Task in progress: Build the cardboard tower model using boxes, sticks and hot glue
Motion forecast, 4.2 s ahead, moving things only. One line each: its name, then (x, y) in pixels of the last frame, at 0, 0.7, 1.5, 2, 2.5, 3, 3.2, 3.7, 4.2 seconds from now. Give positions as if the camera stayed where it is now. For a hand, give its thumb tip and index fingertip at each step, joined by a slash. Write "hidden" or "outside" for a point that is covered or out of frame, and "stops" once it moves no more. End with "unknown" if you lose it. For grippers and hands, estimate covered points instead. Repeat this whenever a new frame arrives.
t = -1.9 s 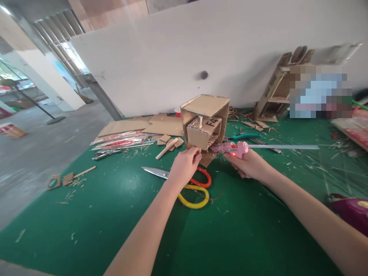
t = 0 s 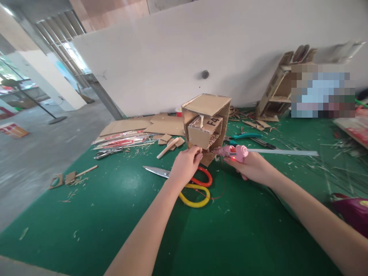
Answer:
pink hot glue gun: (235, 153) (220, 166) (210, 166) (227, 162) (216, 164) (209, 163) (215, 164) (233, 156) (235, 155)
right hand: (226, 159)/(238, 171) (223, 170)/(226, 172) (219, 171)/(222, 173) (226, 166)/(232, 171) (222, 169)/(224, 171) (218, 169)/(220, 172) (221, 170)/(223, 171) (227, 161)/(227, 163) (226, 161)/(233, 171)

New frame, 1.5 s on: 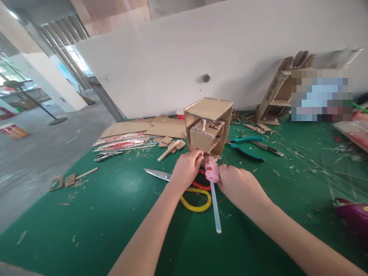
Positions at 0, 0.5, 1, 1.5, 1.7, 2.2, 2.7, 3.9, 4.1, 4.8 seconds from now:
pink hot glue gun: (212, 169) (229, 166) (217, 168) (211, 167) (216, 168) (234, 159) (237, 158) (241, 160) (238, 159) (236, 162)
right hand: (221, 175)/(224, 177) (228, 170)/(234, 175) (224, 172)/(226, 175) (219, 172)/(222, 176) (223, 174)/(225, 175) (229, 165)/(229, 167) (228, 165)/(235, 175) (233, 165)/(232, 168) (230, 164)/(229, 166) (229, 166)/(231, 172)

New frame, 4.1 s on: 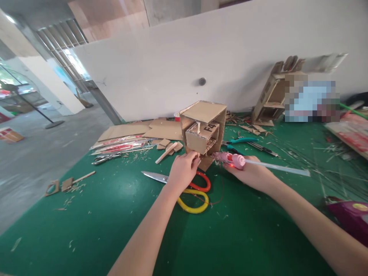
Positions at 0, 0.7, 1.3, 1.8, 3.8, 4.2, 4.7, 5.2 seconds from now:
pink hot glue gun: (233, 160) (231, 163) (231, 163) (230, 165) hidden (254, 149) (267, 141) (268, 143)
left hand: (197, 159)/(199, 160) (199, 161)/(200, 160) (202, 168)/(202, 161) (198, 168)/(202, 161) (197, 165)/(201, 165) (198, 165)/(202, 162) (201, 162)/(198, 166) (200, 162)/(197, 166)
right hand: (225, 165)/(225, 167) (225, 167)/(227, 173) (224, 168)/(226, 173) (223, 170)/(230, 175) unknown

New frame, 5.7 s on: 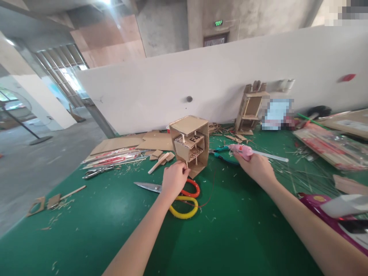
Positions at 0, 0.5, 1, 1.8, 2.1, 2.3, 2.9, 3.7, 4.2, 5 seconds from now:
pink hot glue gun: (242, 151) (244, 154) (246, 156) (250, 157) stops
left hand: (188, 170)/(187, 174) (189, 170)/(187, 173) (189, 170)/(187, 174) (187, 171)/(188, 173) (185, 171)/(188, 172) (184, 172)/(188, 172) (182, 172)/(187, 172) (186, 176)/(189, 173) (186, 177)/(188, 177) (184, 174)/(188, 173)

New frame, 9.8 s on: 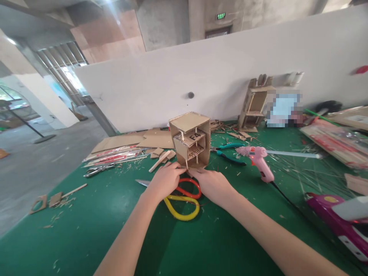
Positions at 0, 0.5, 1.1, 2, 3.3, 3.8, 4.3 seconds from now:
scissors with red and yellow handles: (178, 196) (178, 196) (168, 200) (150, 197) (133, 208) (131, 199) (131, 199)
thin wooden stick: hidden hidden (152, 197) (147, 176) (144, 188) (162, 164) (162, 164)
left hand: (179, 173)/(189, 171) (180, 175)/(189, 173) (163, 186)/(160, 190) (147, 178)/(151, 180) (152, 190)/(149, 194) (180, 160)/(180, 157) (182, 155)/(181, 153)
right hand: (197, 178)/(188, 173) (198, 178)/(189, 172) (184, 222)/(185, 203) (192, 207)/(193, 205) (232, 180)/(229, 179) (244, 174)/(260, 191) (207, 183)/(209, 176)

